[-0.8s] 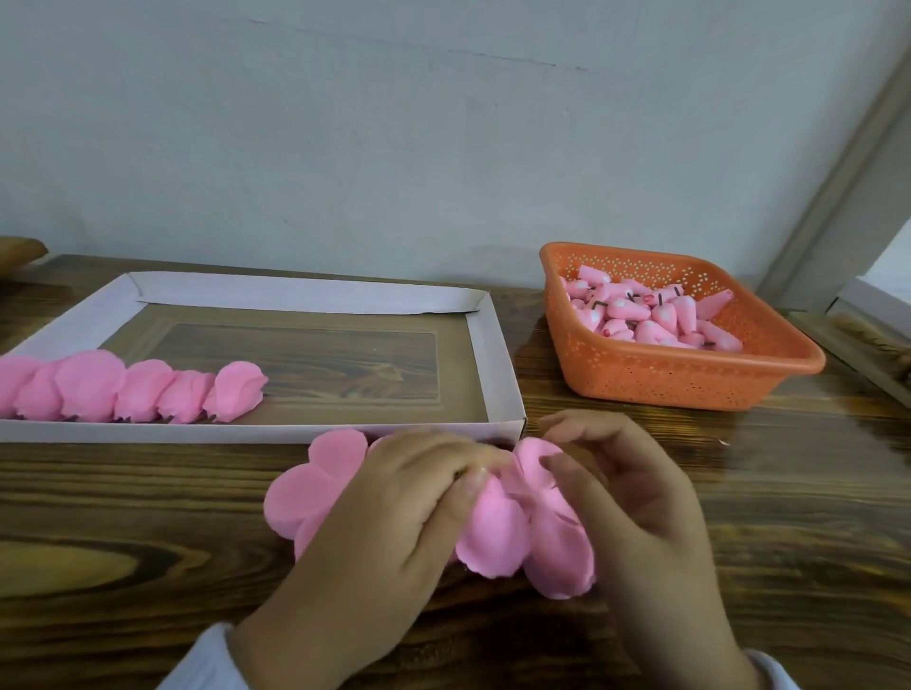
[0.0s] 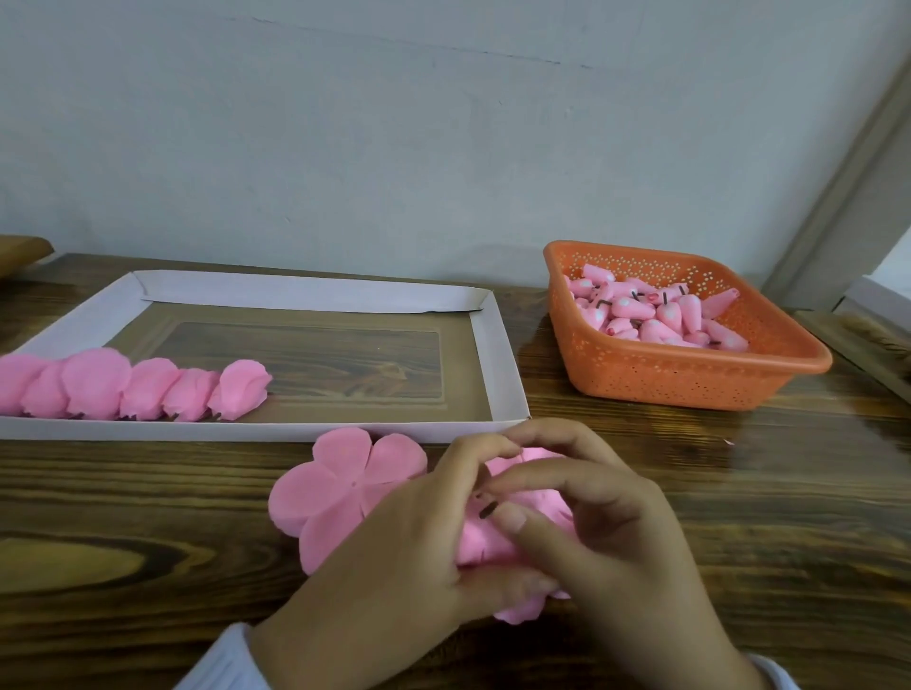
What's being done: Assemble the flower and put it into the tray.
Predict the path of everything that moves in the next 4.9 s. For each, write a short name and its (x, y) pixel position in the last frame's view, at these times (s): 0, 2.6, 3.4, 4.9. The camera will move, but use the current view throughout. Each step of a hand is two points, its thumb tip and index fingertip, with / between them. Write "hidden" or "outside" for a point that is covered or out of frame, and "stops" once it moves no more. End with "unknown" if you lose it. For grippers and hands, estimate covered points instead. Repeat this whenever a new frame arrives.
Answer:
pink rose: (515, 524) (436, 474) (500, 523) (502, 528)
left hand: (569, 601)/(548, 449) (465, 465)/(460, 452) (580, 577)/(600, 497) (503, 541)/(556, 532)
right hand: (493, 518)/(476, 501) (482, 491)/(480, 517) (564, 525)/(543, 537) (512, 525)/(466, 498)

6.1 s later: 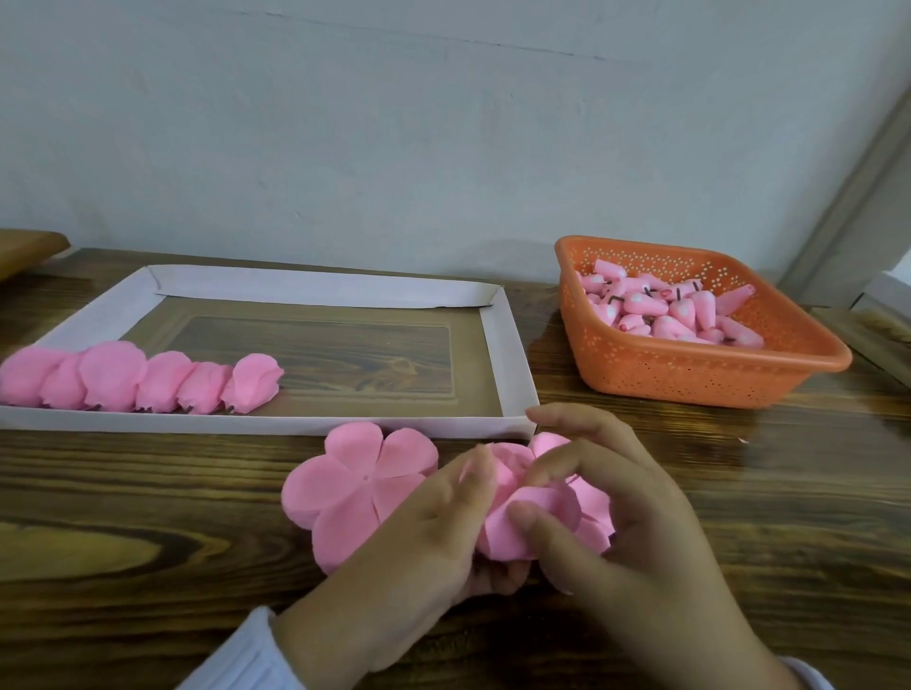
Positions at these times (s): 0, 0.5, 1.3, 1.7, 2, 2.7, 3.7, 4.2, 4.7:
pink rose: (521, 509) (515, 509) (510, 490) (517, 487) (511, 479) (512, 480) (504, 495) (533, 511) (532, 510)
left hand: (508, 436)/(569, 476) (557, 552)/(534, 463) (540, 535)/(556, 458) (535, 547)/(553, 449) (508, 514)/(551, 448) (500, 473)/(543, 442) (443, 520)/(467, 449) (508, 593)/(586, 479) (509, 519)/(573, 470)
right hand: (513, 521)/(506, 480) (531, 495)/(517, 425) (492, 518)/(500, 474) (500, 516)/(509, 480) (508, 513)/(515, 460) (529, 517)/(511, 511) (502, 520)/(486, 482) (517, 524)/(489, 510) (518, 547)/(495, 547)

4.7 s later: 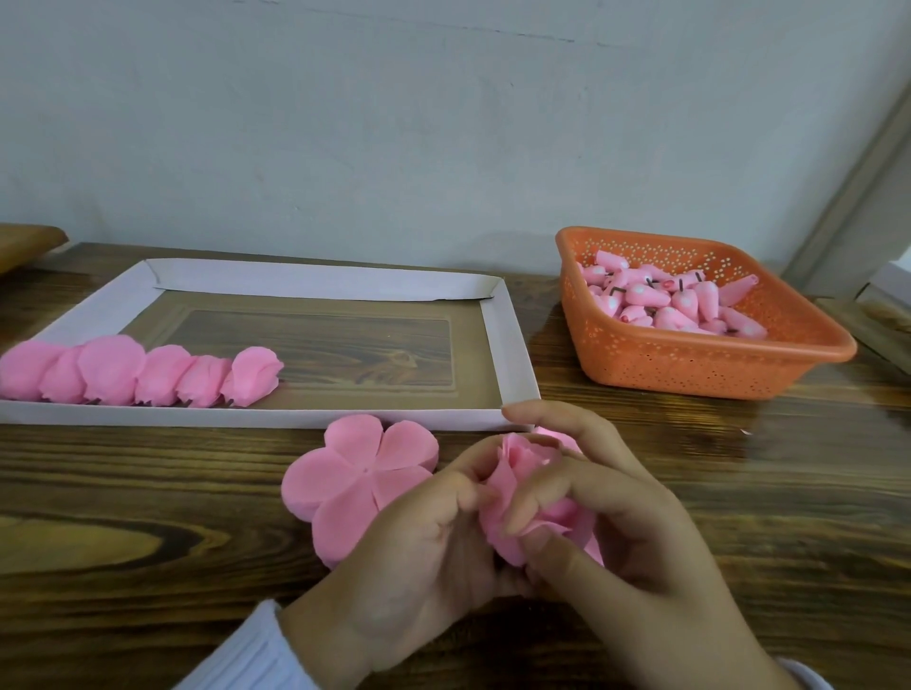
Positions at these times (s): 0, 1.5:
pink rose: (532, 501) (492, 487)
left hand: (509, 510)/(574, 462) (541, 520)/(572, 471)
right hand: (518, 538)/(494, 538) (491, 519)/(462, 436)

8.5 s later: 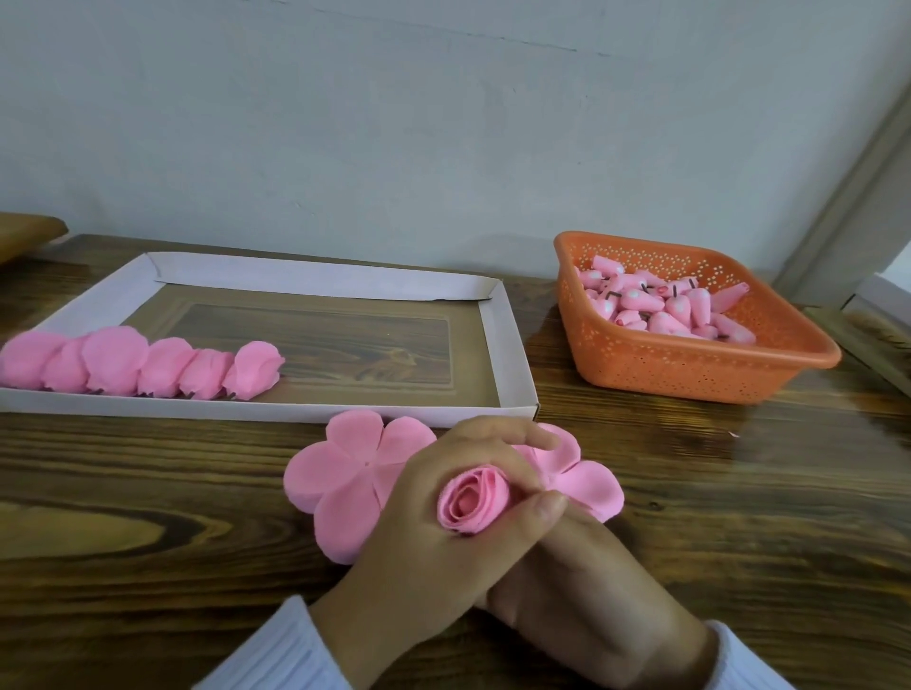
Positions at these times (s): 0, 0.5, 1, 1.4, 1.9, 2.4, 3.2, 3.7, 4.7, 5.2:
pink rose: hidden hidden hidden (323, 288) (301, 365) hidden hidden (293, 372) stops

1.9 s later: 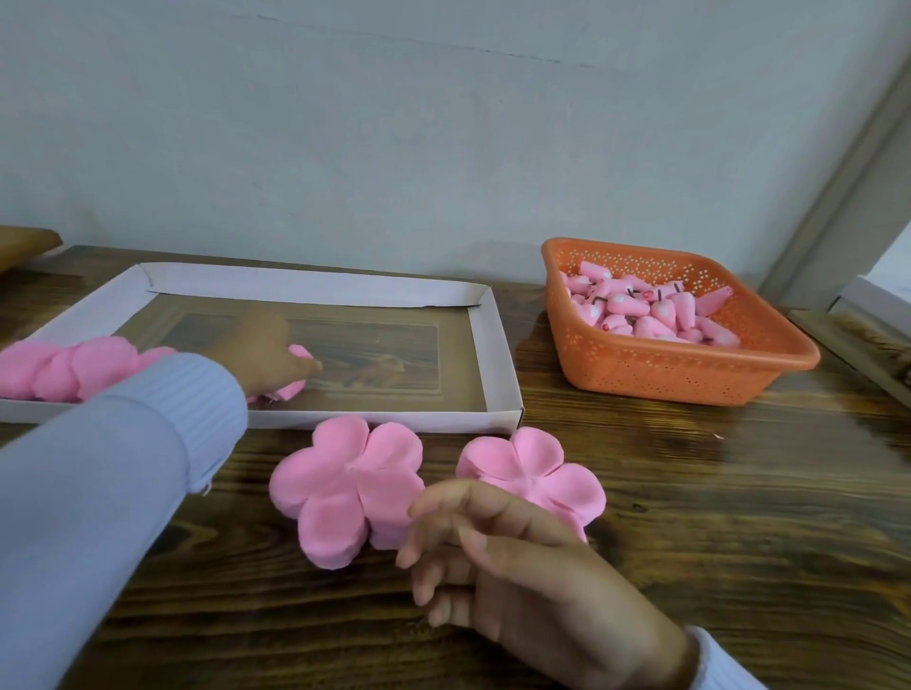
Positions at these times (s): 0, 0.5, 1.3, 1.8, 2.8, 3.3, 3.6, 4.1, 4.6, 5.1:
pink foam bud with stem: hidden hidden hidden hidden hidden (744, 205) (668, 310) (605, 407) (564, 416) (551, 425)
left hand: (314, 361)/(285, 381) (295, 357)/(275, 364) (348, 323)/(317, 351) (452, 452)/(466, 438) (458, 478)/(475, 479) (460, 491)/(476, 489) (477, 502)/(466, 509) (476, 504)/(481, 506) (458, 518)/(481, 495) (451, 519)/(471, 502)
right hand: (449, 537)/(399, 509) (441, 543)/(406, 512) (443, 546)/(406, 518) (478, 507)/(478, 470) (656, 316)/(658, 312) (752, 184)/(763, 192) (662, 295)/(653, 293) (598, 385)/(590, 379) (552, 409)/(545, 407) (539, 420)/(534, 413)

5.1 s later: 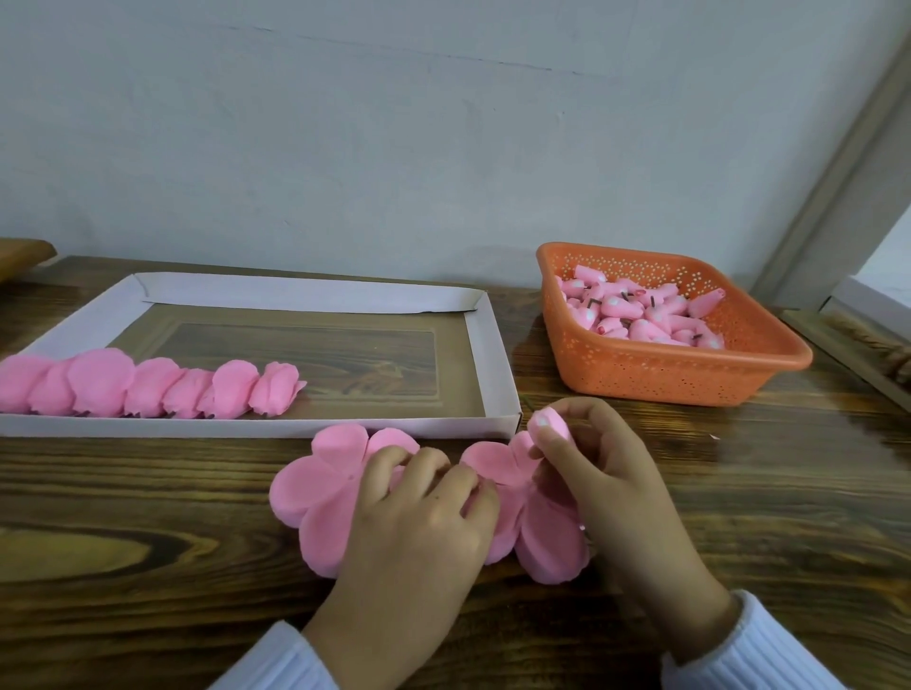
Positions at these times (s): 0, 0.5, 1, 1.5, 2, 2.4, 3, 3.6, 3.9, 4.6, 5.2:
pink foam bud with stem: (549, 430) (563, 419) (537, 433) (532, 442) (544, 433) (534, 440) (584, 403) (607, 390) (592, 397) (559, 395) (516, 456)
pink five-petal sheet: (524, 494) (524, 494) (507, 492) (507, 490) (506, 491) (504, 484) (517, 466) (523, 479) (509, 489) (460, 458) (448, 459)
left hand: (451, 525)/(471, 507) (491, 511)/(508, 477) (468, 491)/(506, 473) (483, 494)/(495, 488) (481, 505)/(492, 488) (487, 504)/(484, 509) (502, 475)/(541, 451) (540, 512)/(528, 489) (507, 504)/(521, 510) (432, 438)/(471, 417) (414, 432)/(456, 417)
right hand: (537, 425)/(533, 418) (554, 409)/(546, 384) (489, 485)/(499, 502) (488, 502)/(483, 508) (501, 484)/(504, 503) (484, 499)/(493, 511) (529, 447)/(520, 467) (570, 433)/(555, 454) (577, 408)/(546, 458) (557, 427)/(541, 446) (497, 473)/(489, 444)

